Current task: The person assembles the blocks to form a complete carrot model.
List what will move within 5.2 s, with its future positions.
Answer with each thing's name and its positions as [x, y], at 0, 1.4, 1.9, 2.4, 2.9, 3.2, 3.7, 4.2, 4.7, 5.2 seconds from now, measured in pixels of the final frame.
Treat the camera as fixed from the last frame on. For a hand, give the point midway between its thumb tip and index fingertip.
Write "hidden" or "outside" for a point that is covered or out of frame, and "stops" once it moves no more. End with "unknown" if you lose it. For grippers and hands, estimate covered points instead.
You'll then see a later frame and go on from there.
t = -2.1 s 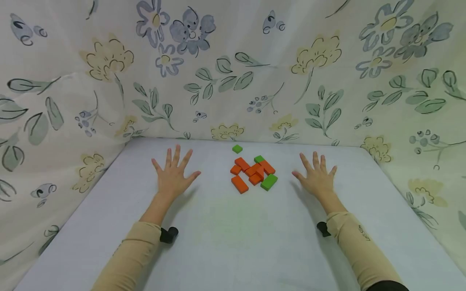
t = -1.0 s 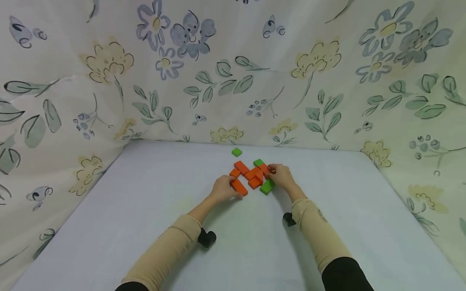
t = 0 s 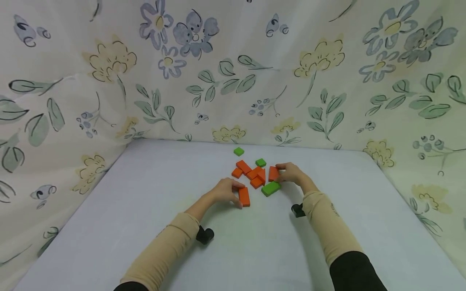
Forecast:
orange rectangular block: [274, 174] [280, 201] [265, 199] [257, 197] [254, 197] stops
orange rectangular block: [254, 172] [254, 172] [254, 172] [254, 172] [254, 172] [254, 172] [254, 172] [250, 165] [249, 165] [253, 159]
orange triangular block: [262, 175] [262, 175] [262, 175] [262, 175] [262, 175] [262, 175] [257, 167] [271, 158] [270, 163] [270, 163]
green rectangular block: [270, 188] [270, 188] [263, 184] [261, 179] stops
right hand: [276, 173] [281, 200] [265, 199] [257, 197] [253, 198] [251, 198] [250, 174] [255, 171] [249, 170] [256, 162]

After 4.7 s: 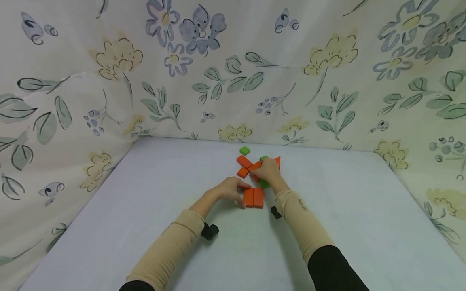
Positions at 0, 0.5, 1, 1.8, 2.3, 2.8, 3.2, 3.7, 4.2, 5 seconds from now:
orange rectangular block: [256, 167] [260, 160] [267, 188] [267, 200] stops
orange square block: [256, 177] [256, 177] [256, 177] [256, 177] [256, 177] [256, 177] [256, 177] [256, 177] [260, 176] [265, 177]
right hand: [255, 170] [262, 162] [269, 187] [268, 200] [268, 199] [267, 200] [267, 199] [266, 177] [261, 179] [268, 179]

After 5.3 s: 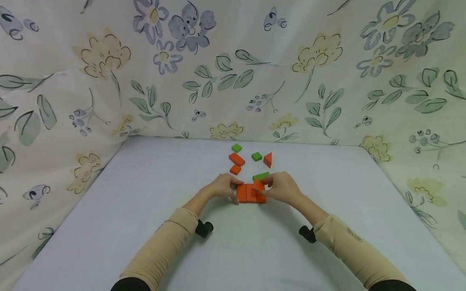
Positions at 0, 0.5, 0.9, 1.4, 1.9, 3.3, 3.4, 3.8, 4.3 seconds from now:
orange square block: [258, 187] [249, 208] stops
right hand: [260, 188] [252, 209] [249, 211] [249, 212] [248, 210] [237, 165] [237, 168] [234, 172] [240, 168]

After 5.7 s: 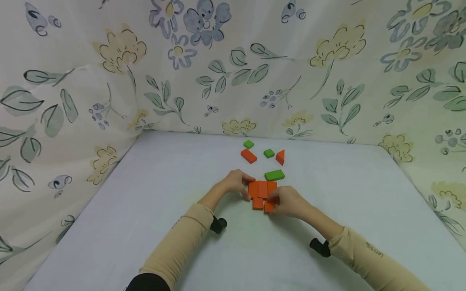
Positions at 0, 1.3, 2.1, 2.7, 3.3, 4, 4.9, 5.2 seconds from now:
orange rectangular block: [248, 156] [248, 156] [247, 156] [257, 161] [264, 165] [263, 204] [264, 215] [263, 215]
right hand: [269, 209] [263, 180] [249, 159] [263, 165] [269, 167] [270, 205] [270, 219] [271, 219]

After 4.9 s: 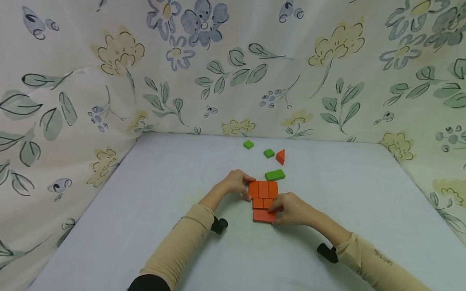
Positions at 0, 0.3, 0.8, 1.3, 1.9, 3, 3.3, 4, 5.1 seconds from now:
orange triangular block: [280, 157] [280, 157] [280, 157] [280, 157] [281, 158] [275, 195] [267, 215] [264, 227] [265, 222]
right hand: [271, 220] [271, 219] [273, 202] [286, 164] [288, 160] [283, 195] [276, 214] [273, 223] [275, 221]

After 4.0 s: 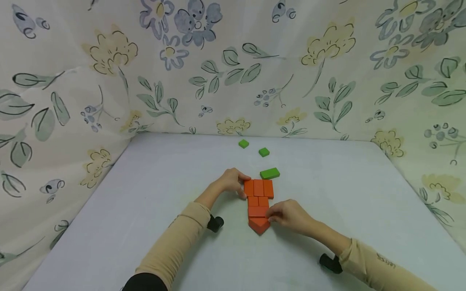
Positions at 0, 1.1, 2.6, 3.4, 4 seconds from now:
right hand: [268, 221] [270, 219] [277, 171] [274, 170] [270, 170]

